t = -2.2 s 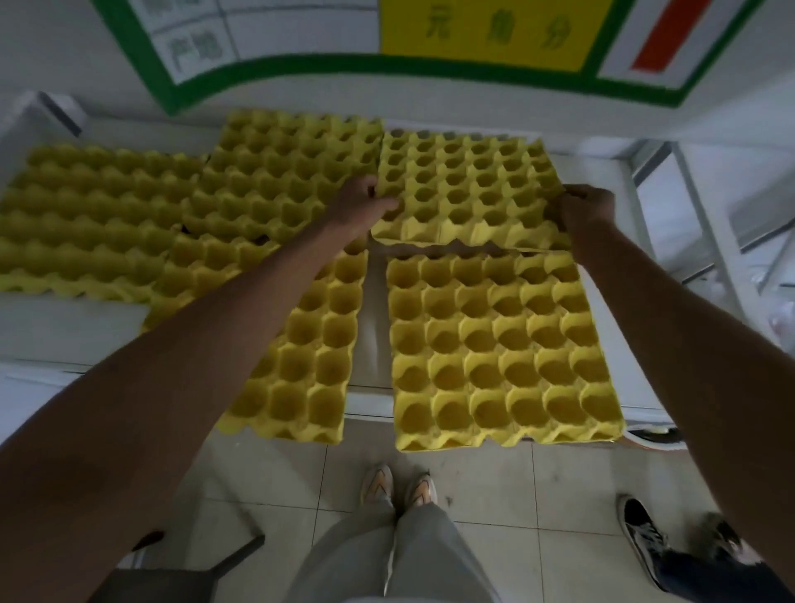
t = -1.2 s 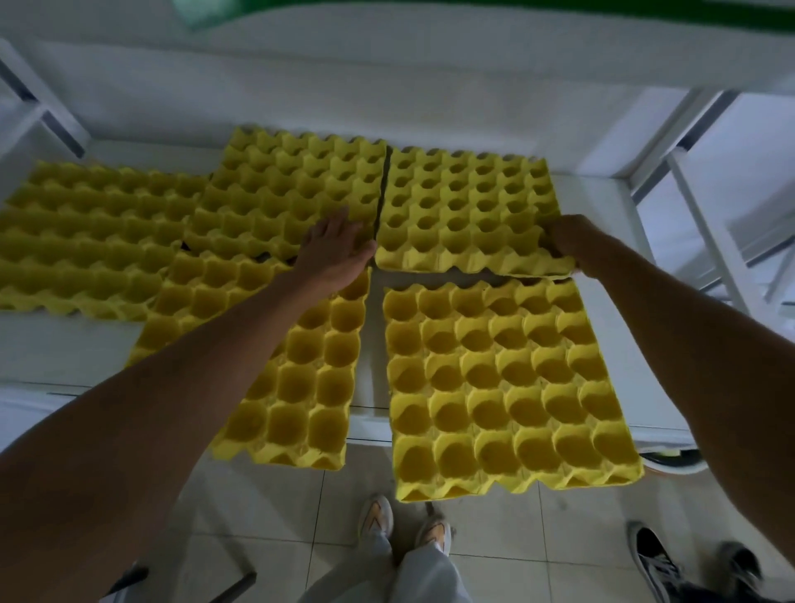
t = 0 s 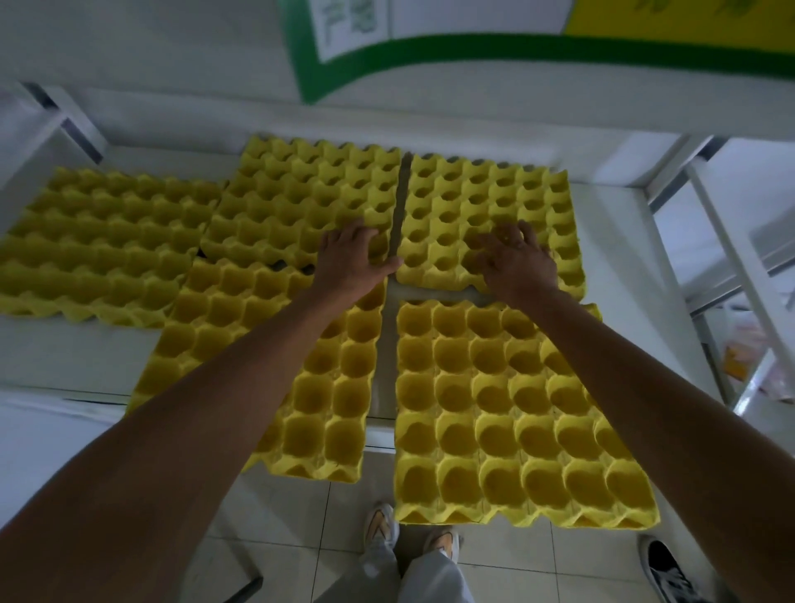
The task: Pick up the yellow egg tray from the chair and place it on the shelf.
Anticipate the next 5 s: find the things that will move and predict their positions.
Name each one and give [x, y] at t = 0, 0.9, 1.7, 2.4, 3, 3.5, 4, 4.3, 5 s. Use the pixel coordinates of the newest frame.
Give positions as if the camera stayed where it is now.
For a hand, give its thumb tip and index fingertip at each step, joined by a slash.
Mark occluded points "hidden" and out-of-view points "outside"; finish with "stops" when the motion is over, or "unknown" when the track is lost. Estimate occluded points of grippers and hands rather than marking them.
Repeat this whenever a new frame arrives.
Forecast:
yellow egg tray: [513, 407] [513, 407] outside outside outside [467, 440] [532, 400] [513, 393] [489, 387]
left hand: [400, 258]/[374, 231] [397, 279]/[398, 272] outside outside [169, 557]/[197, 524] [354, 386]/[340, 362] [412, 382]/[394, 359] [368, 370]/[348, 340] [378, 369]/[353, 336]
right hand: [481, 256]/[479, 238] [606, 353]/[624, 331] [785, 555]/[772, 558] outside [515, 568]/[492, 576] [607, 432]/[589, 433] [625, 379]/[623, 376] [618, 381]/[612, 373] [585, 374]/[604, 363]

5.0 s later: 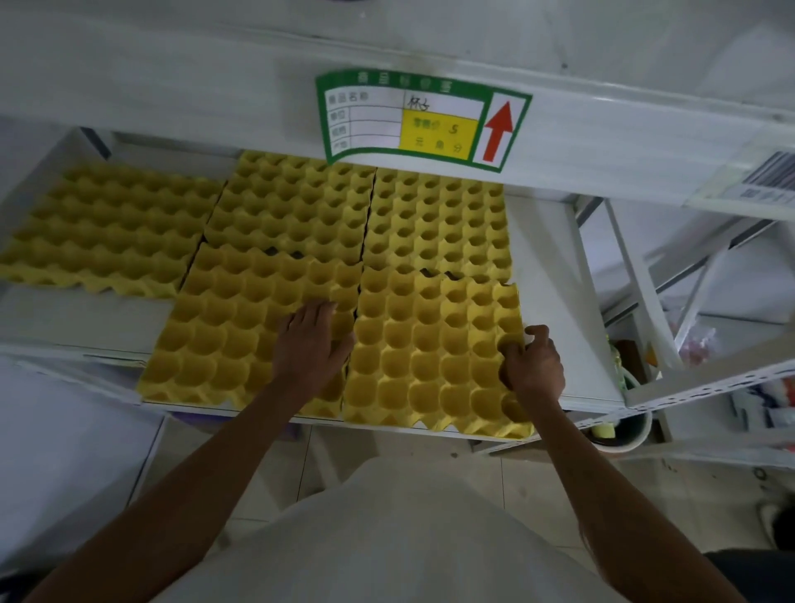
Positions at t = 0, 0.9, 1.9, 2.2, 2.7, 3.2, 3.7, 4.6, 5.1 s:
left hand: [351, 334]/[332, 308] [353, 329]/[338, 317] [357, 329]/[338, 316] [333, 305]/[315, 279] [146, 282]/[149, 256] [150, 288]/[150, 255] [131, 271]/[141, 243] [169, 304]/[162, 262] [173, 320]/[157, 280]
right hand: [512, 343]/[527, 335] [521, 334]/[525, 324] [389, 266]/[394, 249] [364, 255]/[379, 226] [260, 268]/[264, 239] [263, 263]/[260, 237] [302, 259]/[321, 231] [386, 327]/[400, 307] [401, 335]/[415, 310]

